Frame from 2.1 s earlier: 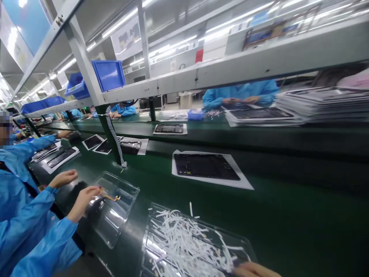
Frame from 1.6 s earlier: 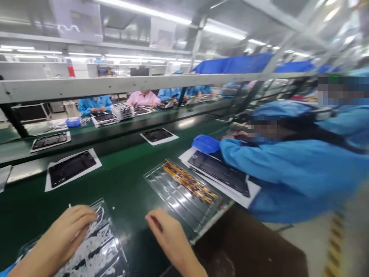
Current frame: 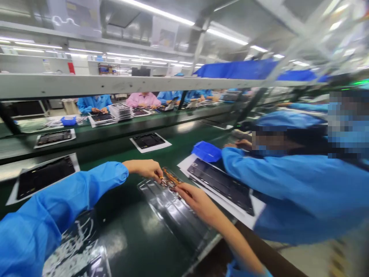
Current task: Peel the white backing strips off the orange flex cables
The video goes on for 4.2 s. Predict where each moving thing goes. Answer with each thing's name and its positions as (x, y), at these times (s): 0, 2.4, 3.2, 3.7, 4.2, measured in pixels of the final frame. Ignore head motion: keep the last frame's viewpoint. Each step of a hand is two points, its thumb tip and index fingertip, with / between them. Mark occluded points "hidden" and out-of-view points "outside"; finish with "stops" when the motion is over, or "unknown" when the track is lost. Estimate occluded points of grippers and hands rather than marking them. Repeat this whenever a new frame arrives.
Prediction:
bunch of orange flex cables: (169, 183) (71, 197) (59, 205) stops
left hand: (161, 184)/(161, 183) (66, 218)/(61, 219) outside outside/(7, 232) (38, 201)/(39, 193)

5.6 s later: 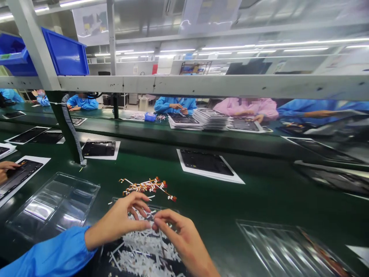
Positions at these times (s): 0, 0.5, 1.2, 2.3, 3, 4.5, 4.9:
orange flex cable: (151, 223) (153, 233) (153, 224) (149, 226) (149, 231) (148, 235) (149, 231)
left hand: (150, 222)/(150, 200) (153, 233)/(157, 235) (151, 225)/(151, 219) (145, 223)/(150, 211) (143, 233)/(147, 219) (142, 234)/(137, 227) (143, 230)/(142, 217)
right hand: (154, 215)/(152, 222) (158, 235)/(155, 244) (156, 227)/(153, 231) (154, 230)/(149, 232) (152, 231)/(150, 240) (150, 230)/(150, 242) (151, 227)/(151, 237)

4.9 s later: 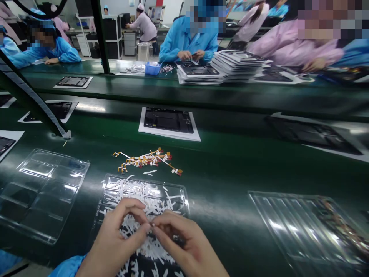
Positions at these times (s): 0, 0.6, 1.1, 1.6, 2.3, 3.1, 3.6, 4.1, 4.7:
orange flex cable: (149, 224) (154, 220) (148, 218) (139, 219) (144, 215) (155, 230) (154, 231) (183, 233) (161, 226)
left hand: (141, 222)/(140, 208) (144, 227)/(154, 222) (132, 215)/(141, 210) (130, 214)/(134, 210) (149, 227)/(153, 223) (148, 229)/(154, 234) (147, 229)/(154, 230) (127, 210)/(136, 207) (153, 225)/(156, 226)
right hand: (153, 225)/(152, 234) (153, 219)/(150, 224) (158, 222)/(157, 233) (156, 234)/(156, 241) (158, 232)/(148, 237) (160, 233)/(146, 233) (160, 234)/(144, 232) (202, 242)/(181, 233) (171, 235)/(154, 207)

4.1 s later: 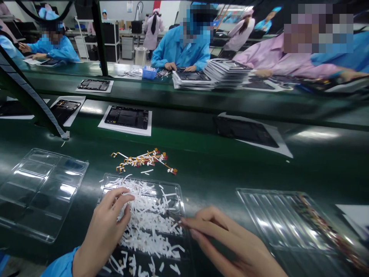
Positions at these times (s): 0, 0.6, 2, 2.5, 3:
orange flex cable: (178, 223) (158, 218) (151, 209) (149, 205) (151, 203)
left hand: (126, 206)/(134, 203) (150, 219)/(153, 220) (148, 211)/(144, 205) (151, 207)/(146, 192) (147, 205)/(145, 187)
right hand: (193, 231)/(176, 223) (167, 225)/(151, 201) (161, 212)/(155, 211) (159, 216)/(152, 211) (160, 216)/(153, 210)

